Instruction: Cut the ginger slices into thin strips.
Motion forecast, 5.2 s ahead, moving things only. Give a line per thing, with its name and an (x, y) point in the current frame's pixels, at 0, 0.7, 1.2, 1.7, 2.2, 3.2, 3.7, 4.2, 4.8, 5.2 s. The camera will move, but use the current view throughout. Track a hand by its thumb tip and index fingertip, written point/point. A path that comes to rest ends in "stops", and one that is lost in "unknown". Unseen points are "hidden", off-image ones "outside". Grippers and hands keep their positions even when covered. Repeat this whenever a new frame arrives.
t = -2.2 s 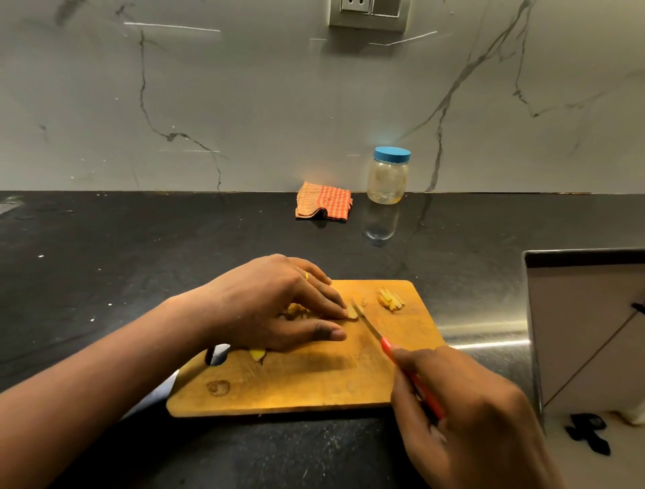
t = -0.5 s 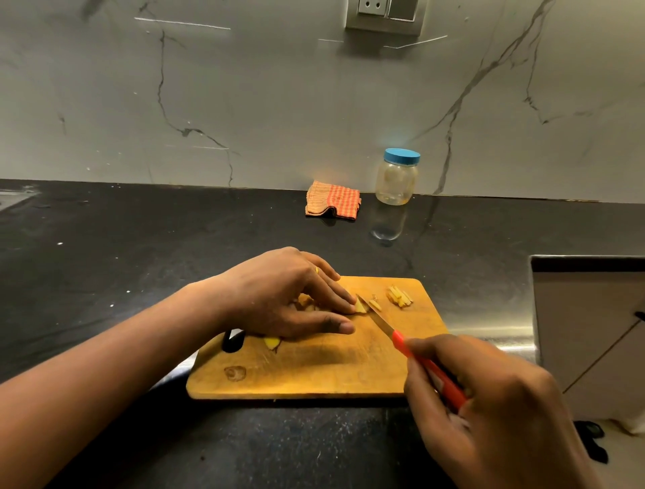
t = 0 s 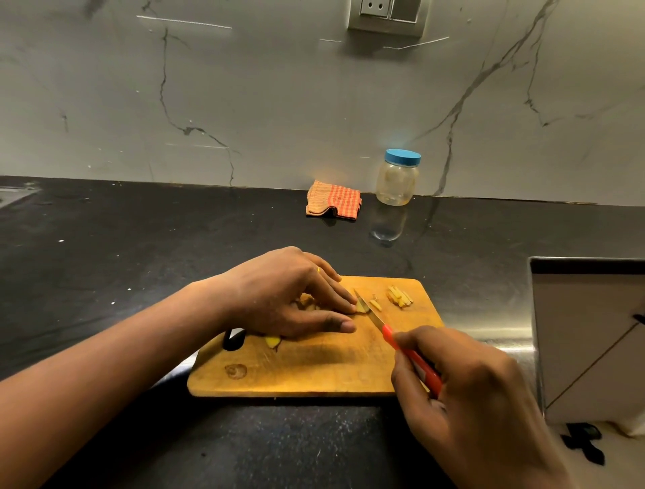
red-handled knife: (389, 335) (399, 343) (394, 343) (397, 351) (398, 338) (389, 338) (386, 334) (376, 331) (387, 339) (386, 341)
right hand: (391, 366)/(385, 348) (408, 381)/(398, 360) (400, 375)/(394, 357) (405, 389)/(398, 372) (402, 371)/(395, 350) (395, 370)/(387, 353) (389, 369)/(384, 346) (379, 362)/(374, 347) (393, 369)/(386, 349) (388, 377)/(385, 358)

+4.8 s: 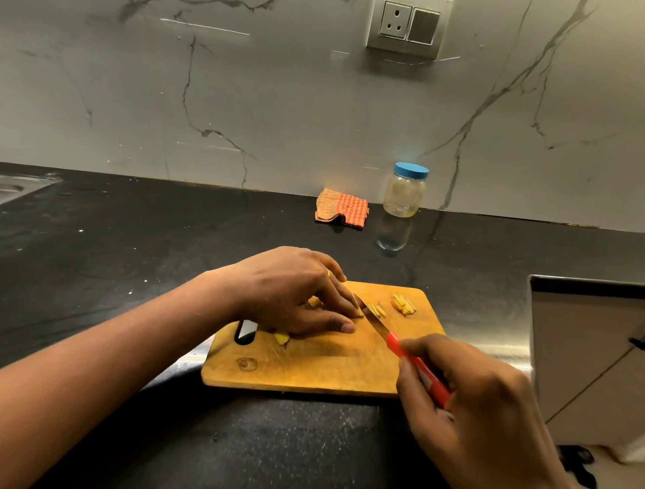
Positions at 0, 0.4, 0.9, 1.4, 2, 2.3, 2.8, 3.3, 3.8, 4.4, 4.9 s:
red-handled knife: (393, 343) (392, 345) (381, 338) (389, 338) (390, 344) (384, 338) (399, 341) (394, 350) (396, 345) (395, 346) (388, 357)
round ginger slice: hidden hidden hidden hidden hidden hidden hidden hidden hidden (344, 293) (334, 271)
left hand: (350, 321)/(363, 315) (350, 319)/(361, 315) (352, 316)/(361, 313) (350, 318)/(363, 312) (349, 318)/(363, 313) (351, 316)/(364, 312) (350, 316)/(360, 312) (334, 293)/(347, 287) (342, 318)/(342, 300) (354, 298)/(362, 275) (339, 279)/(341, 261)
right hand: (397, 371)/(392, 353) (392, 379)/(390, 361) (378, 378)/(375, 354) (389, 368)/(387, 356) (387, 373)/(386, 353) (380, 363)/(378, 346) (400, 369)/(399, 354) (397, 382)/(395, 364) (401, 372)/(397, 355) (395, 372)/(395, 351) (389, 383)/(388, 365)

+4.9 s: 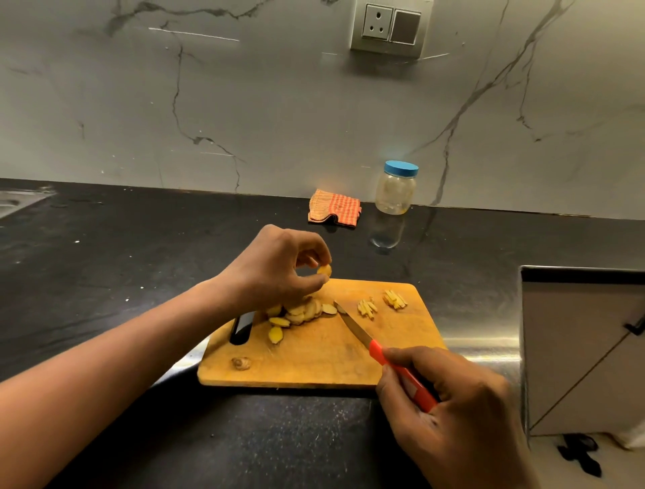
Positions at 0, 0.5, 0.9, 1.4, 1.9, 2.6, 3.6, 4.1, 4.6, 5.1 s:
red-handled knife: (377, 350) (402, 351) (380, 344) (398, 346) (406, 344) (404, 345) (405, 352) (389, 345) (401, 359) (389, 350)
round ginger slice: (324, 270) (337, 300) (332, 293) (352, 305) (354, 309) stops
left hand: (330, 277)/(331, 260) (342, 296)/(342, 287) (336, 290)/(333, 284) (356, 303)/(355, 296) (355, 306)/(354, 301) (365, 313)/(368, 305) (359, 312)/(360, 309) stops
right hand: (379, 375)/(377, 357) (405, 372)/(401, 360) (386, 365)/(381, 351) (399, 369)/(398, 352) (407, 361)/(408, 347) (404, 369)/(406, 352) (409, 380)/(407, 365) (387, 375)/(388, 358) (408, 389)/(403, 373) (393, 379)/(390, 363)

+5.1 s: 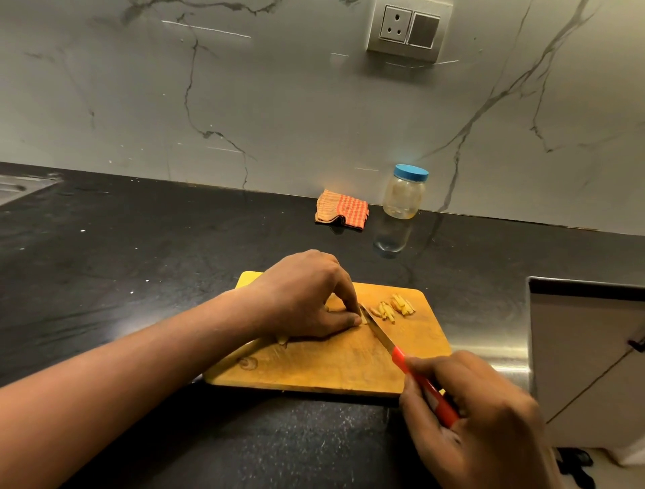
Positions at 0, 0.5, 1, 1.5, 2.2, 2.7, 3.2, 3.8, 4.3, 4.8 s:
red-handled knife: (399, 358) (403, 359) (397, 353) (385, 345) (398, 357) (385, 345) (409, 351) (424, 351) (422, 342) (420, 346)
round ginger slice: hidden hidden hidden hidden hidden hidden hidden (336, 317) (338, 320) (348, 307)
left hand: (364, 318)/(364, 312) (363, 316)/(363, 311) (361, 317)/(362, 313) (361, 318)/(362, 315) (360, 318)/(362, 313) (359, 317)/(360, 313) (355, 307)/(358, 305) (344, 328)/(345, 313) (342, 318)/(343, 313) (350, 304)/(356, 296)
right hand: (402, 387)/(400, 371) (407, 384)/(406, 378) (401, 380)/(400, 365) (385, 372)/(383, 362) (403, 385)/(402, 369) (386, 372)/(384, 357) (415, 380)/(413, 362) (432, 376)/(429, 359) (428, 368)/(422, 350) (427, 368)/(422, 354)

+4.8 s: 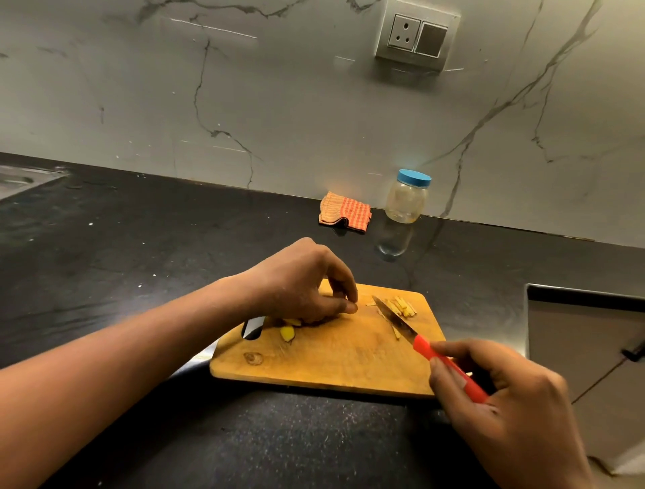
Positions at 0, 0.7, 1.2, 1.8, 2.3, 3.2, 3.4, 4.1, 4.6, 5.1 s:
red-handled knife: (422, 346) (407, 341) (403, 345) (398, 347) (403, 342) (392, 346) (386, 334) (393, 343) (392, 342) (385, 338)
right hand: (429, 367)/(424, 354) (414, 361)/(407, 342) (406, 361)/(405, 348) (400, 370)/(398, 350) (404, 366)/(404, 346) (396, 365)/(390, 351) (387, 354)/(382, 339) (397, 370)/(396, 355) (393, 371)/(393, 353) (386, 361)/(382, 348)

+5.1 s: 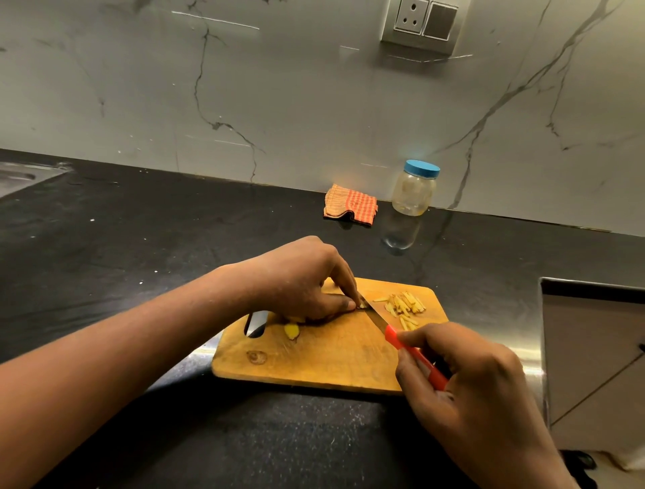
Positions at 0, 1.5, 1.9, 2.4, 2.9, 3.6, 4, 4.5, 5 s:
red-handled knife: (393, 336) (387, 339) (384, 335) (396, 343) (390, 340) (399, 344) (392, 342) (384, 345) (405, 344)
left hand: (353, 302)/(362, 300) (354, 301)/(359, 301) (355, 302)/(359, 301) (355, 301)/(361, 299) (352, 303)/(358, 303) (355, 317)/(360, 312) (358, 330)/(365, 307) (348, 327)/(354, 300) (330, 318)/(343, 298)
right hand: (395, 360)/(391, 346) (386, 366)/(385, 354) (383, 366)/(382, 352) (394, 372)/(393, 353) (385, 372)/(388, 351) (404, 372)/(400, 357) (390, 373)/(392, 353) (382, 375)/(383, 355) (407, 368)/(406, 352)

